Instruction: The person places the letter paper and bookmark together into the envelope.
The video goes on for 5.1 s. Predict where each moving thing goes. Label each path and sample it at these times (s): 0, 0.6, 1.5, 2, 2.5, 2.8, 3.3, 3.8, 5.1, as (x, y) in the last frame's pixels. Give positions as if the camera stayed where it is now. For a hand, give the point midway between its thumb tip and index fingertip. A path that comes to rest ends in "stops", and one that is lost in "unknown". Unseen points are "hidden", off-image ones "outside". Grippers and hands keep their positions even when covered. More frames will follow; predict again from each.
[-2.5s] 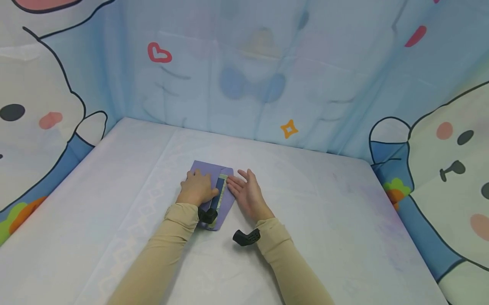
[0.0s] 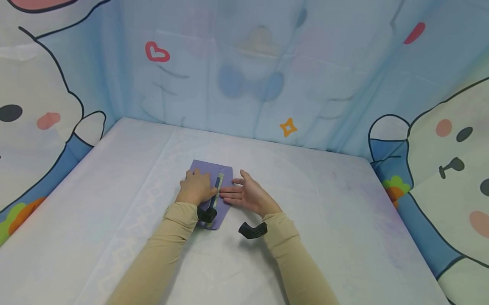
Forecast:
right hand: (250, 175) (249, 174) (247, 175) (246, 176) (245, 177) (245, 177) (243, 178) (241, 179) (236, 183)

